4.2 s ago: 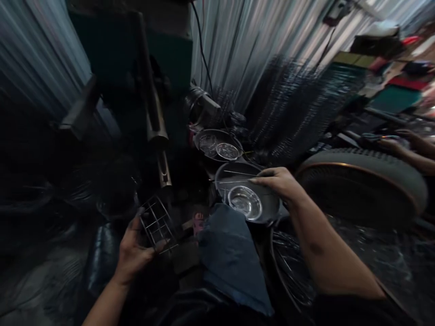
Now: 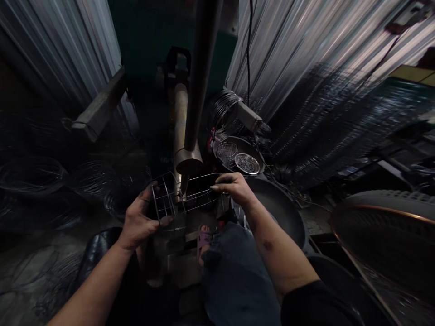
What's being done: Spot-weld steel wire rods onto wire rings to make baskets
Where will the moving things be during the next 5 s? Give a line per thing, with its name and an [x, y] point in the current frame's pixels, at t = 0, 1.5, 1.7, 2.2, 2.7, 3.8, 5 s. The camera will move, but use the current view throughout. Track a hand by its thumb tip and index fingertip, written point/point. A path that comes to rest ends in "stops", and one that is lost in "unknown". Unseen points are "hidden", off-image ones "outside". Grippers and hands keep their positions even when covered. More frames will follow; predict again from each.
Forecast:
round wire basket: [164, 201] [166, 200] [166, 200] [166, 200] [165, 215] [163, 278] [155, 259]
bent wire handle: [200, 187] [200, 185] [200, 184] [203, 183] [202, 195] [188, 245] [193, 222]
left hand: [171, 215]/[155, 184] [173, 211]/[157, 181] [174, 210]/[157, 180] [174, 210]/[158, 182] [171, 227]/[155, 192] [163, 294]/[154, 248] unknown
right hand: [211, 187]/[215, 189] [210, 185]/[214, 186] [211, 184]/[214, 184] [211, 182]/[215, 183] [215, 191]/[217, 185] [171, 236]/[175, 243] [178, 229]/[183, 222]

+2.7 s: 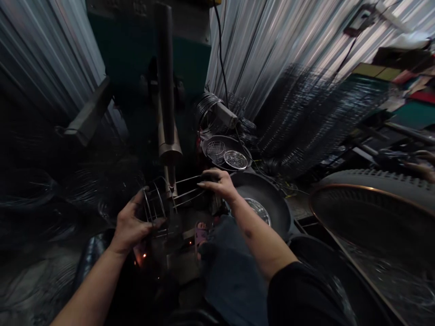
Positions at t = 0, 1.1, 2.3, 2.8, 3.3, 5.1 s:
round wire basket: [157, 208] [159, 263] [150, 247] [150, 247] [161, 232] [164, 200]
bent wire handle: [189, 187] [179, 232] [183, 214] [184, 217] [196, 207] [195, 178]
left hand: [164, 219]/[147, 190] [160, 279]/[149, 239] unknown
right hand: [201, 183]/[203, 179] [164, 226]/[167, 230] [169, 220]/[174, 214] [176, 223]/[179, 217] [184, 205]/[189, 208] [182, 173]/[186, 181]

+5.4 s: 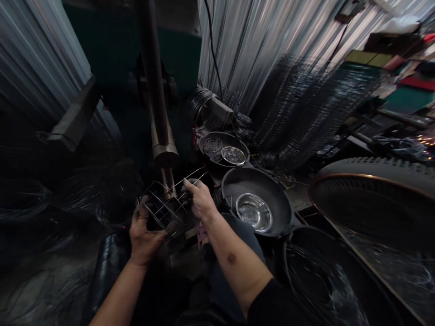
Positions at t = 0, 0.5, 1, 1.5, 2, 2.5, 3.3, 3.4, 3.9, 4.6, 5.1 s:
round wire basket: [162, 208] [159, 206] [157, 200] [158, 201] [159, 201] [153, 202] [171, 304] [172, 307] [179, 317] [179, 323] outside
bent wire handle: [192, 179] [188, 174] [187, 170] [185, 169] [184, 170] [180, 170] [183, 244] [185, 246] [190, 258] [192, 251] [188, 255]
left hand: [174, 220]/[148, 196] [170, 217]/[146, 197] [169, 212]/[148, 196] [172, 209]/[148, 194] [172, 210]/[147, 194] [172, 212]/[139, 193] outside/[158, 297] outside/[160, 299] outside/[165, 314] [162, 283]/[163, 261] [154, 276]/[155, 259]
right hand: [182, 176]/[187, 184] [178, 177]/[185, 180] [176, 174]/[183, 176] [174, 168]/[181, 174] [173, 170]/[180, 172] [171, 171]/[178, 174] [169, 258]/[183, 257] [170, 260]/[184, 261] [179, 285]/[181, 281] [179, 268]/[179, 274] [171, 313]/[174, 289]

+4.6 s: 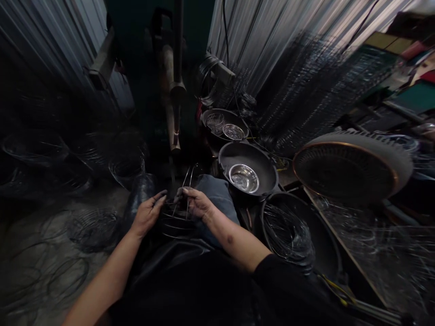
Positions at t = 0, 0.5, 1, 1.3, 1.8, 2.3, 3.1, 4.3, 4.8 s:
round wire basket: [177, 222] [175, 225] [191, 214] [178, 195] [183, 218] [180, 223] [183, 206] [186, 203] [187, 201]
bent wire handle: [189, 181] [186, 183] [194, 168] [191, 167] [182, 164] [177, 151] [174, 138] [172, 139] [175, 135]
left hand: [166, 197]/[166, 192] [161, 191]/[160, 189] [185, 181]/[183, 172] [181, 180]/[179, 171] [173, 174]/[175, 159] [169, 154]/[171, 152] [167, 139]/[170, 139] [165, 138]/[170, 141] [166, 138]/[167, 137]
right hand: [179, 190]/[179, 193] [173, 204]/[175, 199] [193, 190]/[193, 176] [197, 171]/[197, 152] [190, 163]/[187, 162] [183, 152]/[179, 149] [183, 139]/[178, 139] [180, 138]/[177, 139] [184, 136]/[188, 135]

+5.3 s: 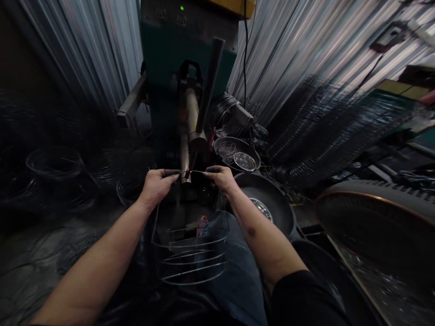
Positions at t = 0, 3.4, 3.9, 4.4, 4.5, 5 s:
round wire basket: [192, 254] [173, 223] [159, 216] [161, 199] [161, 198] [162, 186]
bent wire handle: [190, 172] [203, 204] [193, 202] [192, 189] [192, 188] [193, 175]
small wire piece: hidden [261, 228] [192, 205] [191, 190] [191, 189] [190, 174]
left hand: [181, 175]/[180, 172] [165, 218]/[166, 220] [151, 219]/[148, 212] [155, 203]/[152, 198] [155, 202]/[151, 197] [156, 185]/[155, 182]
right hand: [199, 173]/[206, 172] [251, 229]/[251, 230] [194, 209]/[195, 211] [192, 192]/[194, 195] [192, 191]/[194, 193] [192, 177]/[194, 180]

